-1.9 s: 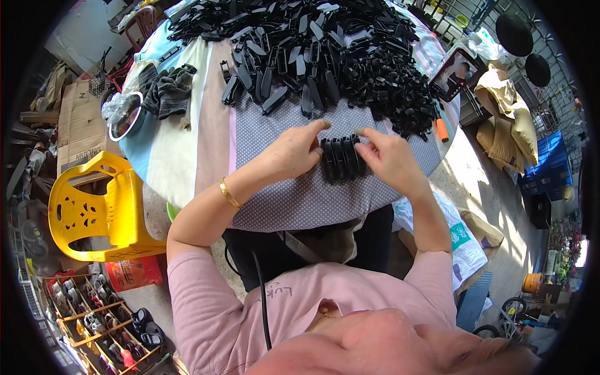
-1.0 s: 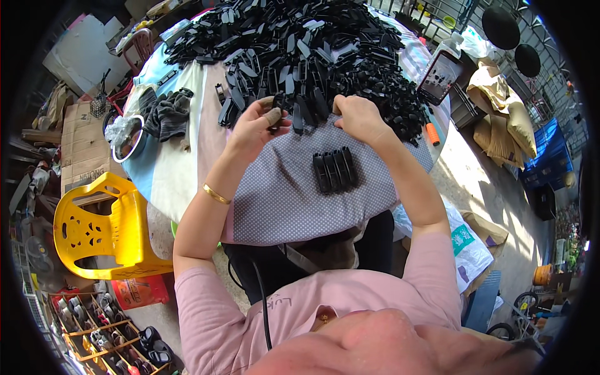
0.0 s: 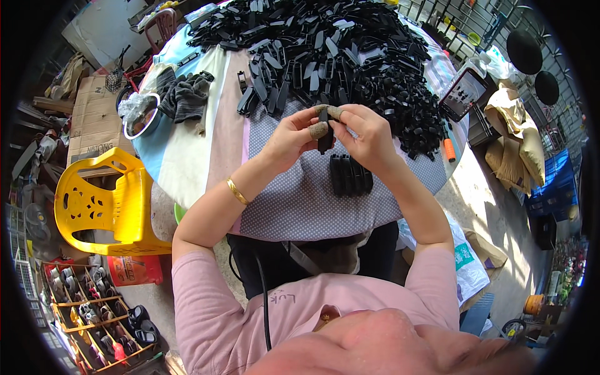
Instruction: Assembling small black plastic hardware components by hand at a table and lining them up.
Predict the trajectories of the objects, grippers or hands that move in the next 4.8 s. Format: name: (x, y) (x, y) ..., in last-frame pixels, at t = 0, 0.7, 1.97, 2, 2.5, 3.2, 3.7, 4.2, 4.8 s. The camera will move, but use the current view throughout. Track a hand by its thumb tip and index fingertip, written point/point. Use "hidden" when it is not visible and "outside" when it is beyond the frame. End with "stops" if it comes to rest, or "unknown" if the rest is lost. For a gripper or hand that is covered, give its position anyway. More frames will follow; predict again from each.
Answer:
black plastic clip: (324, 130) (380, 152) (378, 173) stops
black plastic clip: hidden hidden (313, 112) (315, 114) (321, 120) (363, 119) (384, 170) (389, 175) (389, 175)
black plastic clip: hidden hidden hidden hidden hidden hidden hidden (296, 101) (314, 110)
left hand: (322, 124)/(327, 109) (293, 108)/(291, 85) (307, 106)/(318, 105) (308, 109)/(321, 108) (318, 117)/(327, 108) (331, 129)/(331, 109) (273, 106)/(269, 91) (285, 99)/(300, 95) (303, 104)/(319, 102)
right hand: (333, 124)/(336, 113) (381, 161)/(380, 141) (344, 104)/(343, 97) (343, 104)/(343, 97) (334, 118)/(334, 108) (370, 132)/(371, 109) (385, 172)/(385, 157) (386, 135)/(386, 129) (365, 106)/(369, 96)

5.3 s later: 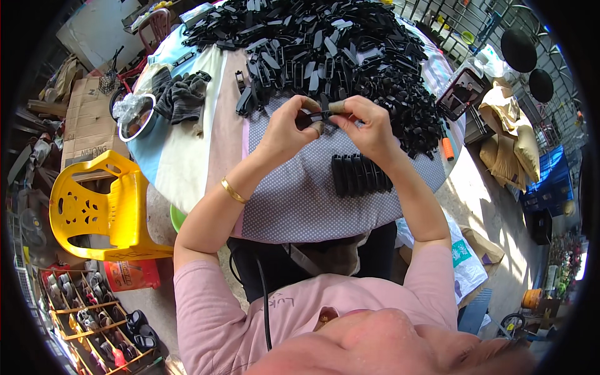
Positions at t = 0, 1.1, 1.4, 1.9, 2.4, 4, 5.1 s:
black plastic clip: (310, 119) (321, 127) (372, 130) (399, 167) hidden hidden hidden
black plastic clip: hidden hidden hidden (316, 121) (311, 116) (334, 132) (327, 132)
left hand: (315, 127)/(313, 108) (315, 118)/(323, 104) (327, 125)/(330, 104) (320, 127)/(319, 110) (306, 110)/(310, 106) (328, 132)/(332, 112) (324, 126)/(330, 113)
right hand: (335, 117)/(332, 108) (323, 136)/(327, 119) (374, 142)/(374, 118) (393, 173)/(396, 156) (401, 137)/(403, 129) (341, 121)/(343, 116) (332, 132)/(336, 122)

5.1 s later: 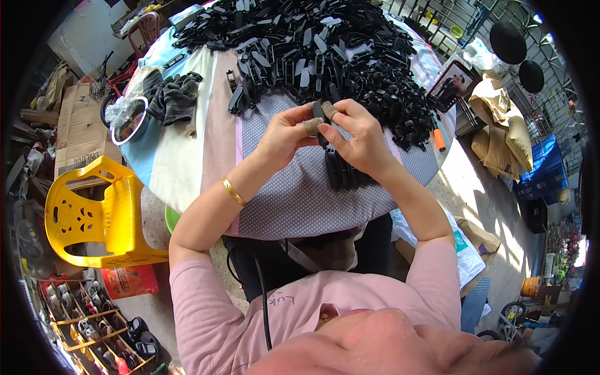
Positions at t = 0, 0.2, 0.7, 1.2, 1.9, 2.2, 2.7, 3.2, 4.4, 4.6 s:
black plastic clip: (321, 125) (326, 116) (317, 157) (321, 169) stops
black plastic clip: hidden hidden hidden hidden (313, 109) (316, 109) (322, 121) (315, 123) (309, 165) (309, 165)
black plastic clip: hidden hidden hidden hidden hidden hidden hidden hidden (250, 90) (270, 93)
left hand: (317, 120)/(323, 107) (313, 105)/(324, 101) (258, 98)/(243, 82) (261, 100)/(258, 90) (304, 111)/(314, 92) (298, 100)/(317, 94) (316, 114)/(326, 104) (312, 114)/(320, 104) (258, 97)/(244, 83) (276, 103)/(264, 78)
right hand: (326, 125)/(329, 115) (326, 134)/(330, 116) (311, 174)/(324, 172) (359, 122)/(366, 121) (334, 103)/(333, 95) (331, 106)/(331, 98) (337, 107)/(338, 100) (323, 122)/(323, 111) (354, 117)/(361, 114) (357, 122)/(365, 119)

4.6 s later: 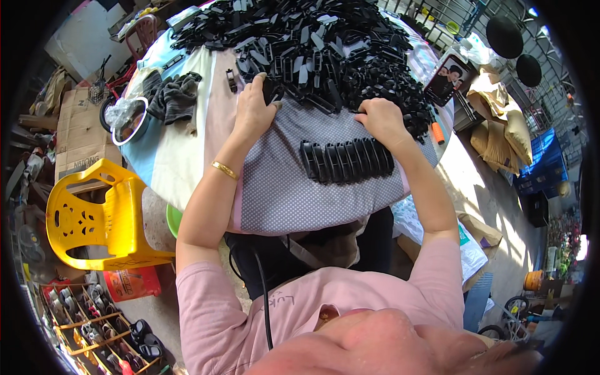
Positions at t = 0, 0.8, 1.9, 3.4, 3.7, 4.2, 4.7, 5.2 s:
black plastic clip: (268, 91) (295, 97) (319, 118) (298, 160) stops
black plastic clip: hidden hidden hidden (269, 93) (288, 105) (310, 113) (309, 115) (288, 146)
left hand: (275, 101)/(263, 77) (300, 101)/(297, 88) (312, 109)/(319, 99) (279, 98)/(270, 90) (285, 95)/(293, 90) (307, 106)/(316, 98) (306, 105)/(310, 94) (277, 84)/(275, 85)
right hand: (355, 118)/(363, 114) (336, 90)/(331, 82) (329, 106)/(327, 98) (342, 112)/(349, 112) (353, 114)/(364, 110) (325, 100)/(325, 93) (317, 115)/(318, 107) (282, 152)/(284, 132)

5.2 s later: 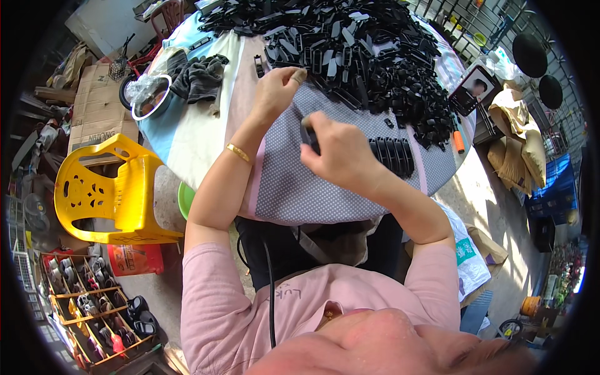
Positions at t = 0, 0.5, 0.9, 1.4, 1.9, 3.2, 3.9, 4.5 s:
black plastic clip: (310, 137) (309, 147) (308, 155) stops
black plastic clip: hidden hidden (298, 74) (329, 93) (340, 101) (294, 138) (303, 156) (303, 156)
black plastic clip: hidden hidden hidden hidden hidden hidden (312, 97) (327, 80)
left hand: (303, 75)/(301, 76) (285, 78)/(288, 60) (297, 80)/(294, 69) (320, 88)/(331, 85) (330, 98)/(343, 90) (287, 130)/(288, 122) (312, 106)/(313, 89) (337, 81)/(340, 69)
right hand: (303, 142)/(308, 122) (294, 154)/(310, 151) (366, 107)/(373, 104) (362, 86)/(364, 83) (355, 81)/(356, 71) (382, 92)/(384, 86) (371, 108)/(376, 105) (378, 88)/(380, 83)

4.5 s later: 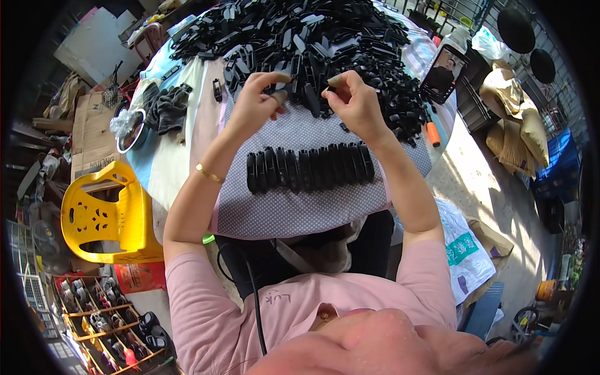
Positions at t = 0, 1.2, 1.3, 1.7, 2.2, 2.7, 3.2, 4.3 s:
black plastic clip: (277, 93) (286, 122) (286, 124) (274, 124) (235, 168) (236, 173) stops
black plastic clip: hidden hidden hidden hidden hidden hidden (278, 95) (292, 127)
left hand: (284, 93)/(287, 80) (293, 118)/(300, 102) (292, 118)/(299, 104) (286, 120)/(289, 114) (241, 163)/(247, 147) (244, 159)/(246, 152) (270, 107)/(281, 100) (283, 111)/(293, 104)
right hand: (330, 91)/(332, 86) (305, 122)/(305, 112) (300, 127)/(303, 118) (304, 118)/(302, 103) (336, 107)/(335, 101) (337, 100)/(341, 97) (329, 91)/(329, 78) (297, 129)/(298, 119)

